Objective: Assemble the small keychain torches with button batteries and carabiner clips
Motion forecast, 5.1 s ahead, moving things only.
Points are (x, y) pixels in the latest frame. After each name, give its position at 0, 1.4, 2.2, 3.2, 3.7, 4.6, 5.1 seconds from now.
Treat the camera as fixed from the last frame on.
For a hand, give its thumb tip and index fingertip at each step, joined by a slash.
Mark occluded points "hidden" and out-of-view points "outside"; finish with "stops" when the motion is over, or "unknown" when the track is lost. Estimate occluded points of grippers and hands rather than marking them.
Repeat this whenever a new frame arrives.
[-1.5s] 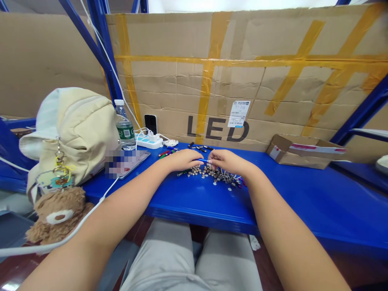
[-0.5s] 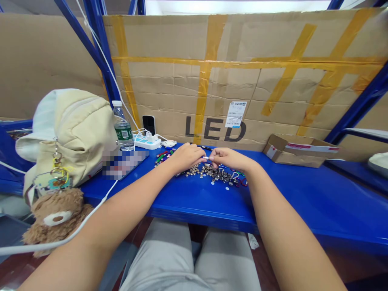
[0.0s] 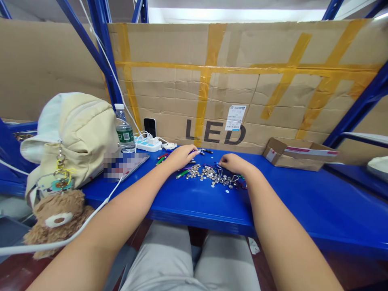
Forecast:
torch end cap with carabiner clip: (219, 165) (204, 152) hidden hidden hidden hidden hidden
left hand: (199, 152)/(198, 154) (201, 150)/(198, 163) (196, 143)/(193, 140) (198, 162)/(198, 160) stops
right hand: (218, 164)/(220, 167) (204, 154)/(206, 157) (213, 159)/(213, 158) (209, 171)/(207, 171) (206, 171)/(203, 171) (204, 154)/(203, 155) (203, 155)/(199, 153)

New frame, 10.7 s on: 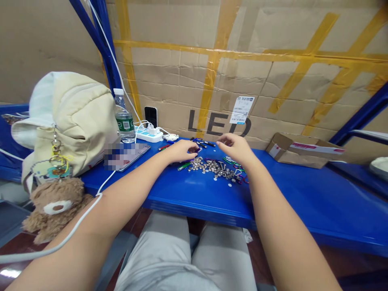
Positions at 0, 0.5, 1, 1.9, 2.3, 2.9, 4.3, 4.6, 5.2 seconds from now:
purple mini torch: (197, 150) (199, 153) (200, 153) (200, 150) (207, 146) (203, 148) (198, 146) (198, 144) (200, 148)
torch end cap with carabiner clip: hidden hidden hidden hidden hidden hidden (211, 160) (207, 154) (203, 152)
left hand: (197, 154)/(199, 153) (196, 157)/(199, 155) (197, 157)/(201, 155) (203, 152)/(205, 151) (203, 147)/(206, 147) (204, 151)/(206, 149) (201, 148)/(202, 146) (202, 145)/(200, 147) (204, 146)/(202, 152)
right hand: (218, 146)/(216, 146) (213, 161)/(214, 162) (213, 149)/(208, 147) (208, 144)/(212, 154) (209, 144)/(212, 150) (207, 142)/(208, 153) (211, 160)/(212, 163) (207, 153)/(208, 156) (202, 155)/(204, 155)

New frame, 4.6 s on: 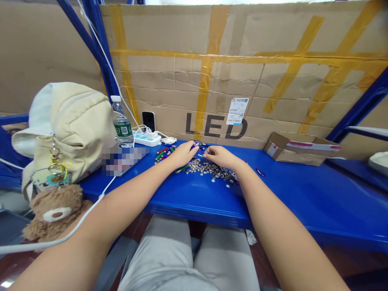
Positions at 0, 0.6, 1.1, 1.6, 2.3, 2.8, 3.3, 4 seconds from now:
black mini torch: hidden hidden hidden hidden hidden (190, 154) (196, 148) (197, 149)
left hand: (199, 147)/(197, 150) (200, 148)/(199, 154) (199, 153)/(199, 154) (199, 153)/(199, 153) (197, 138)/(196, 137) (190, 155)/(190, 155) (197, 153)/(196, 150) (197, 154)/(199, 152)
right hand: (204, 155)/(205, 158) (199, 157)/(201, 157) (204, 148)/(201, 154) (204, 150)/(205, 155) (208, 152)/(210, 154) (208, 166)/(206, 165) (205, 164)/(205, 165) (202, 149)/(200, 146)

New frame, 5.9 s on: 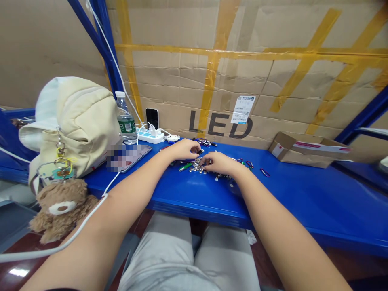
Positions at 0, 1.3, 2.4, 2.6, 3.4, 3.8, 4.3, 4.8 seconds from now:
black mini torch: (199, 151) (201, 151) (199, 151) (200, 151) (203, 148) (203, 148) (205, 147) (209, 145)
left hand: (196, 156)/(201, 152) (200, 155)/(203, 153) (197, 155)/(200, 151) (197, 156)/(200, 152) (204, 152)/(206, 150) (206, 152)/(206, 152) (206, 151)/(209, 149) (207, 146)/(206, 147)
right hand: (206, 168)/(201, 168) (207, 149)/(206, 147) (221, 165)/(218, 165) (220, 163)/(218, 165) (213, 147)/(213, 148) (214, 150)/(213, 150) (212, 148)/(214, 152) (211, 147)/(214, 150)

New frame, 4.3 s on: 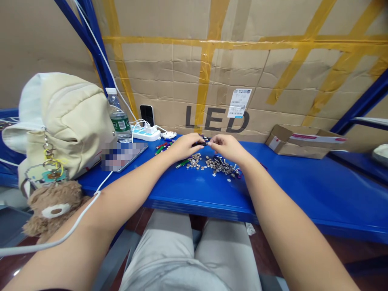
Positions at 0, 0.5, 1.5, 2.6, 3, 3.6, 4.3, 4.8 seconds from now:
torch end cap with carabiner clip: hidden hidden (217, 158) (212, 154) (204, 148) (206, 142) stops
left hand: (203, 147)/(205, 145) (203, 142)/(203, 143) (199, 145)/(199, 143) (206, 149)/(202, 154) (203, 146)/(198, 150) (200, 139)/(201, 147) (204, 144)/(207, 147) (203, 143)/(206, 145)
right hand: (208, 144)/(210, 147) (206, 143)/(210, 146) (217, 160)/(223, 162) (213, 155)/(217, 159) (203, 150)/(205, 150) (205, 143)/(207, 148) (206, 143)/(207, 147) (208, 140)/(206, 147)

